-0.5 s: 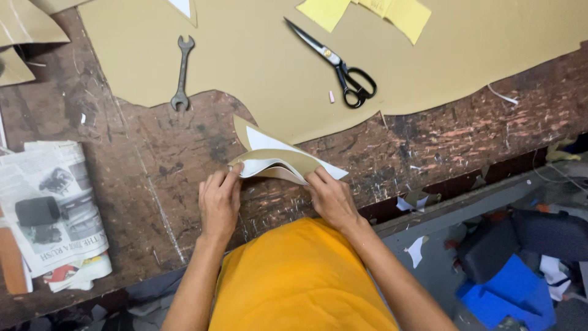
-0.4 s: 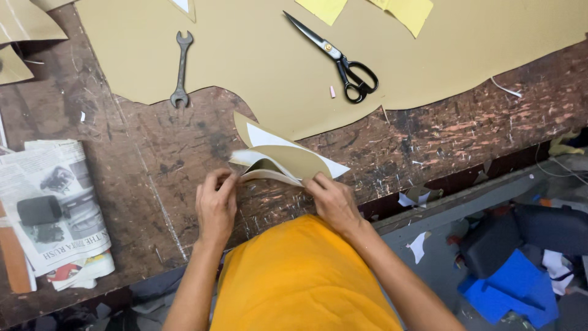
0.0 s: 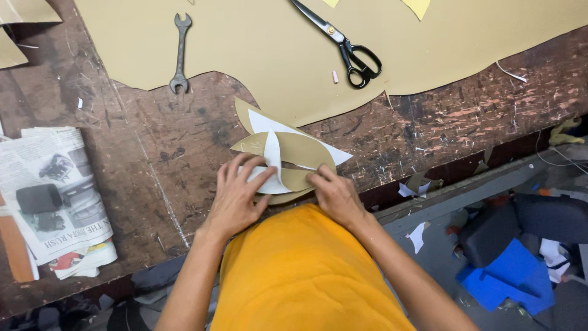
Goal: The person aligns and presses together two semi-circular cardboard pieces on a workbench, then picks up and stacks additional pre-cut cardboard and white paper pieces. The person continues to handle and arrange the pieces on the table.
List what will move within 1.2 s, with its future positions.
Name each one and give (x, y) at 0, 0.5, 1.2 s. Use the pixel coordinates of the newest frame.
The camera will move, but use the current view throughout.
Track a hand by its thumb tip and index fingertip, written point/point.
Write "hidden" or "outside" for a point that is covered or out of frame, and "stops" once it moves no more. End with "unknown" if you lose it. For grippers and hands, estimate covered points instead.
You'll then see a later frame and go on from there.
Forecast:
white curved paper piece: (270, 175) (287, 185) (291, 152)
tan leaf-shaped cardboard piece: (290, 188) (299, 192) (286, 166)
left hand: (267, 196)/(269, 167) (278, 196)/(280, 177) (269, 160)/(262, 130)
right hand: (319, 187)/(310, 179) (313, 186)/(314, 177) (313, 174)/(323, 147)

